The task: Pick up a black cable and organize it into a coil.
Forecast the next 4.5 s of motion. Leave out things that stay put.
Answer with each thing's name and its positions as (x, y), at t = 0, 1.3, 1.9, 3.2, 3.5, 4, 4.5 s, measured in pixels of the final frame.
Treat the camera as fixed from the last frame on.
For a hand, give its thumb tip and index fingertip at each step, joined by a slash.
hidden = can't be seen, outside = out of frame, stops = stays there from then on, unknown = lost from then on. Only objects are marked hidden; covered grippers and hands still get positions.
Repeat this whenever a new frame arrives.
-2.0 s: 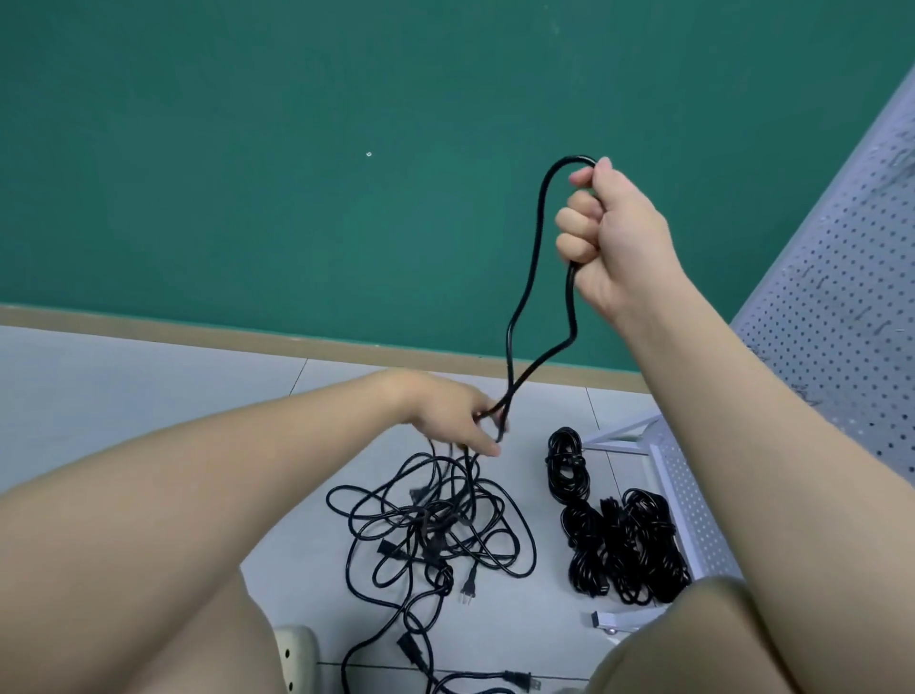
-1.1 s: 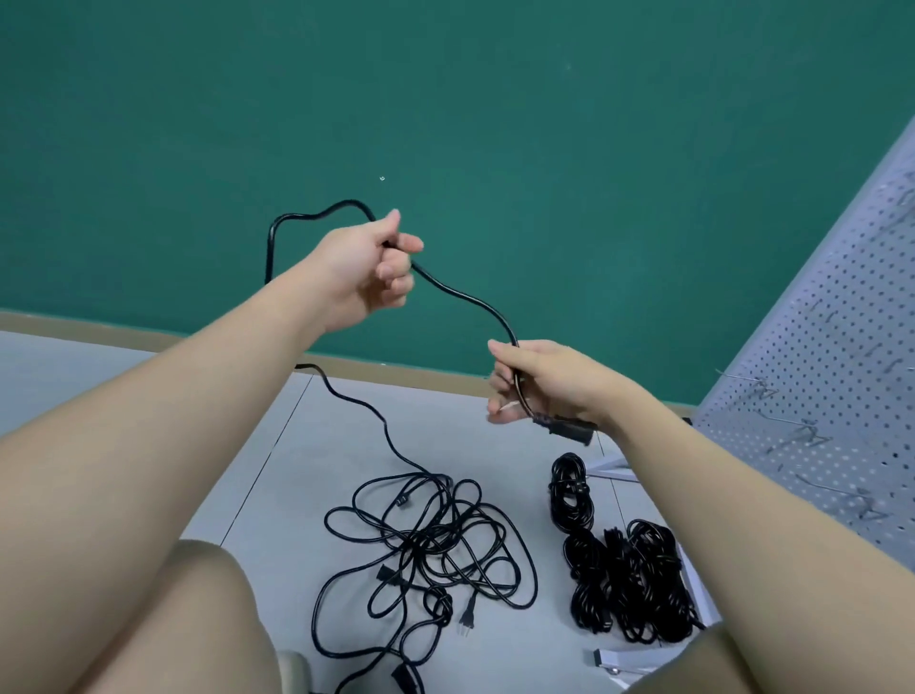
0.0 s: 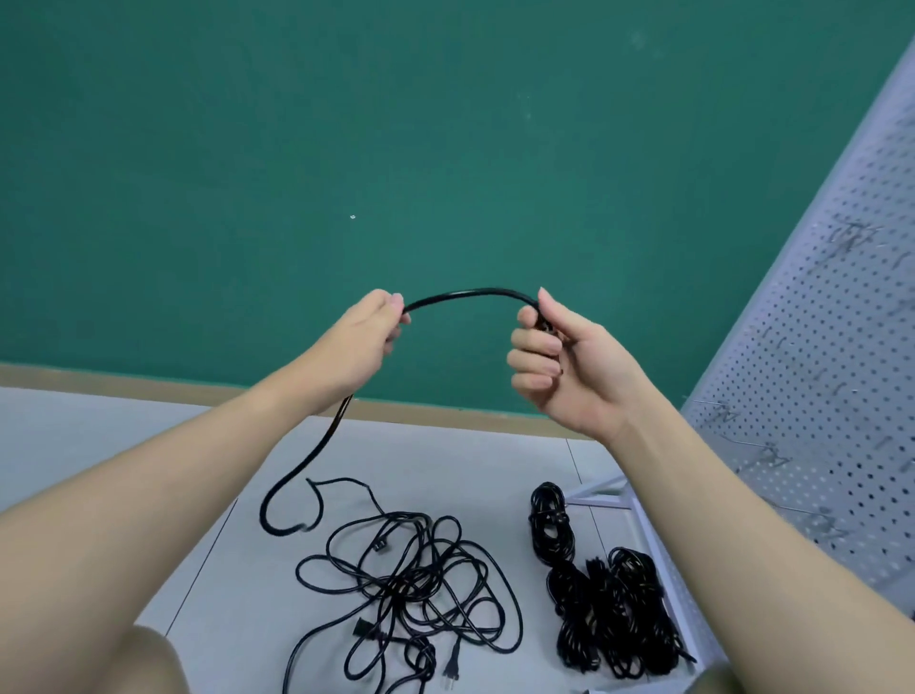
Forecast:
black power cable: (400, 309) (434, 393) (464, 365) (469, 396) (458, 398) (456, 396) (467, 399)
left hand: (396, 296)/(405, 327) (449, 363)/(459, 391) (447, 369)/(413, 414) (430, 384)/(403, 405) (433, 353)/(425, 374) (457, 350)/(433, 360) (461, 348)/(419, 384)
right hand: (533, 293)/(532, 322) (497, 337)/(471, 346) (551, 301)/(545, 317) (559, 369)/(573, 367) (503, 355)/(516, 385) (433, 400)/(438, 417) (454, 391)/(432, 412)

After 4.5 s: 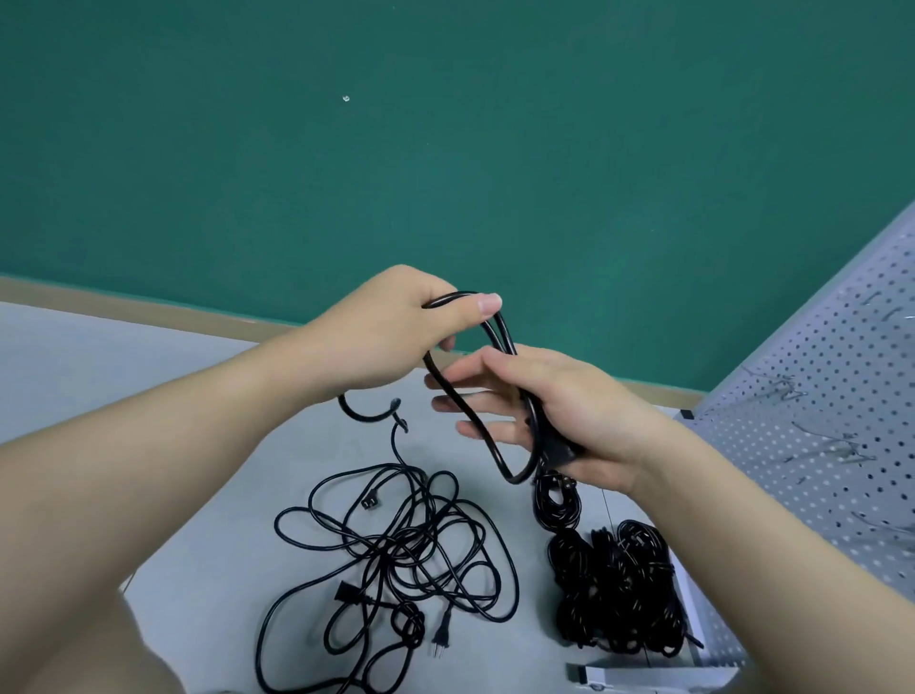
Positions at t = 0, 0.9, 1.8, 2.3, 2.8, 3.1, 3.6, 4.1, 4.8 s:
black power cable: (497, 372) (509, 378) (564, 355) (571, 355) (641, 341) (581, 363) (509, 418) (525, 412) (567, 357)
left hand: (496, 296)/(430, 345) (493, 246)/(454, 304) (470, 318)/(464, 362) (510, 384)/(506, 433) (470, 371)/(439, 384) (501, 367)/(475, 387) (542, 364)/(501, 343) (538, 332)/(433, 370) (470, 330)/(450, 397)
right hand: (480, 357)/(446, 384) (461, 412)/(414, 382) (528, 359)/(507, 349) (535, 340)/(521, 346) (613, 309)/(602, 305) (551, 315)/(526, 341) (476, 472)/(425, 444) (486, 428)/(437, 437) (536, 344)/(514, 345)

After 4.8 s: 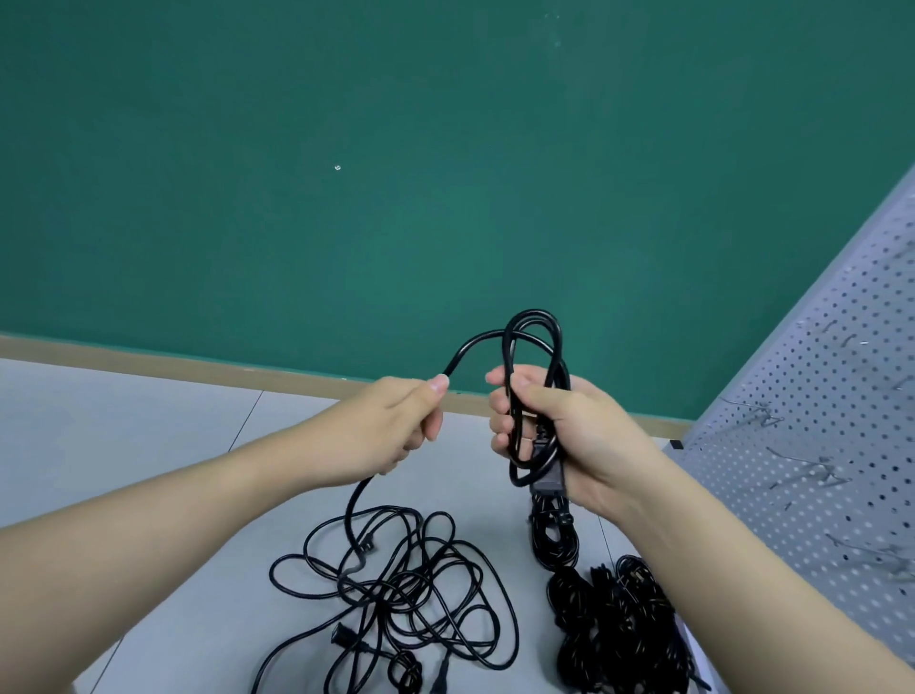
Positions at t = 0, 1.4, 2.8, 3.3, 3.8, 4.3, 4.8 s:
black power cable: (532, 393) (590, 379) (511, 397) (575, 369) (570, 373) (463, 434) (490, 418)
left hand: (443, 372)/(427, 435) (429, 368)/(411, 401) (451, 398)/(442, 457) (459, 406)/(426, 475) (461, 397)/(446, 430) (481, 381)/(413, 389) (477, 346)/(414, 388)
right hand: (504, 382)/(483, 385) (570, 329)/(540, 345) (462, 392)/(448, 356) (538, 337)/(533, 328) (540, 330)/(535, 336) (414, 475)/(394, 438) (461, 467)/(411, 410)

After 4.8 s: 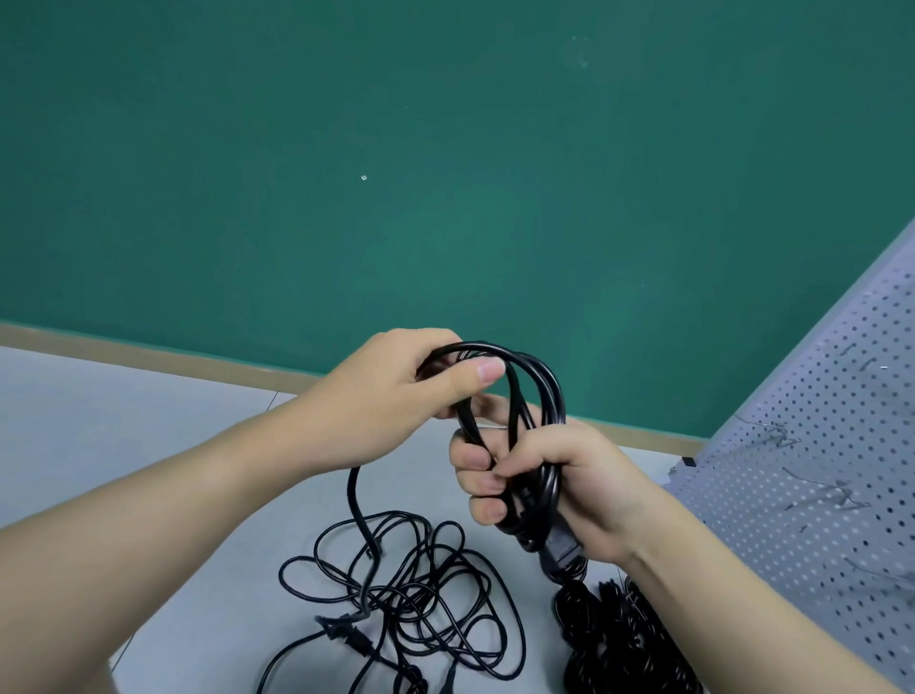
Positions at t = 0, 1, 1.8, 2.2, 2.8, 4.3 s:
black power cable: (520, 429) (567, 410) (622, 395) (505, 467) (532, 426) (586, 411)
left hand: (511, 358)/(445, 397) (518, 432)/(487, 494) (499, 423)/(483, 462) (527, 416)/(470, 411) (439, 335)/(438, 383) (519, 431)/(489, 433)
right hand: (491, 475)/(443, 418) (542, 430)/(492, 373) (603, 330)/(568, 364) (442, 489)/(430, 451) (503, 440)/(456, 380) (553, 364)/(522, 372)

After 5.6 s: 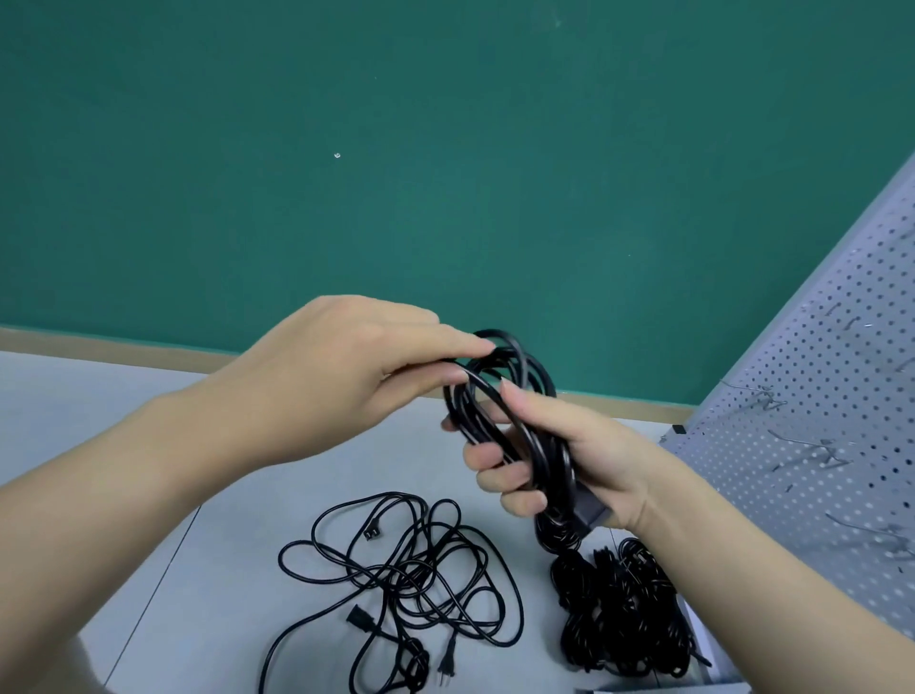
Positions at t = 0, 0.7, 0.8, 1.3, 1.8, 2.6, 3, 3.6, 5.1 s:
black power cable: (522, 422) (533, 396) (552, 385) (483, 473) (512, 430) (490, 410) (370, 562) (431, 431) (464, 428)
left hand: (467, 361)/(496, 340) (500, 446)/(492, 450) (475, 396)/(452, 414) (490, 441)/(457, 441) (467, 404)/(431, 427) (456, 450)/(441, 462) (467, 510)/(431, 488) (436, 410)/(410, 408) (432, 372)/(460, 390)
right hand: (494, 404)/(446, 437) (482, 414)/(467, 375) (505, 392)/(493, 364) (444, 572)/(440, 517) (459, 518)/(458, 480) (481, 440)/(501, 441) (381, 624)/(403, 596) (373, 500)/(422, 492) (459, 369)/(451, 427)

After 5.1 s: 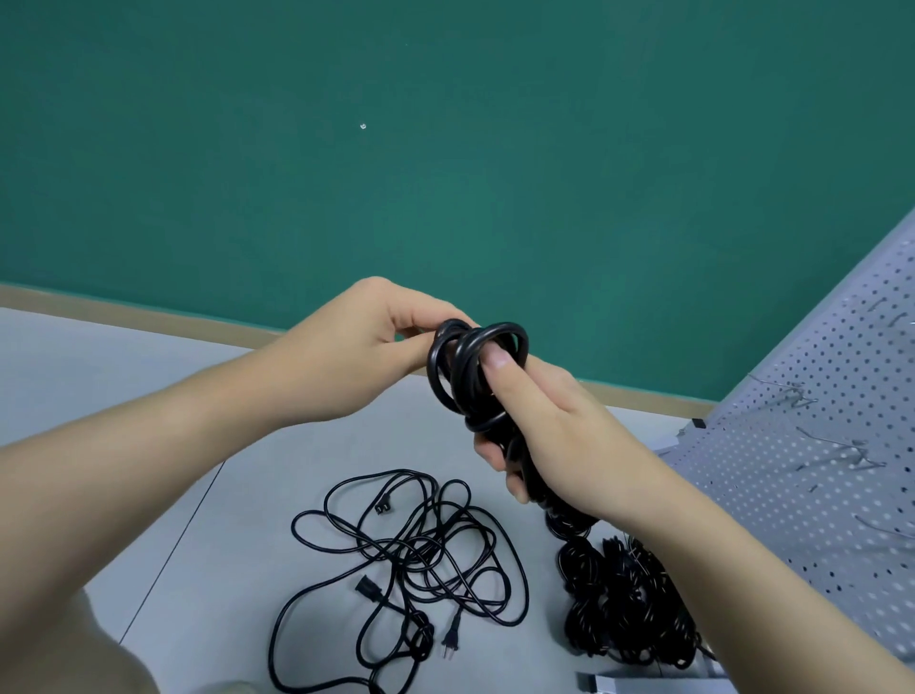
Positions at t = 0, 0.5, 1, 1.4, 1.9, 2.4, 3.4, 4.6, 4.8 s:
black power cable: (486, 401) (498, 373) (506, 386) (509, 381) (504, 390) (518, 400) (507, 414) (504, 431) (498, 437)
left hand: (456, 344)/(484, 363) (464, 295)/(484, 331) (499, 343)/(478, 366) (492, 334)/(480, 371) (471, 333)/(473, 358) (516, 334)/(484, 349) (483, 327)/(467, 349) (480, 371)/(468, 370) (474, 370)/(470, 373)
right hand: (484, 340)/(474, 399) (510, 333)/(497, 374) (507, 328)/(491, 373) (512, 322)/(489, 364) (499, 324)/(467, 354) (513, 338)/(486, 358) (502, 350)/(470, 352) (492, 376)/(469, 388) (489, 380)/(477, 394)

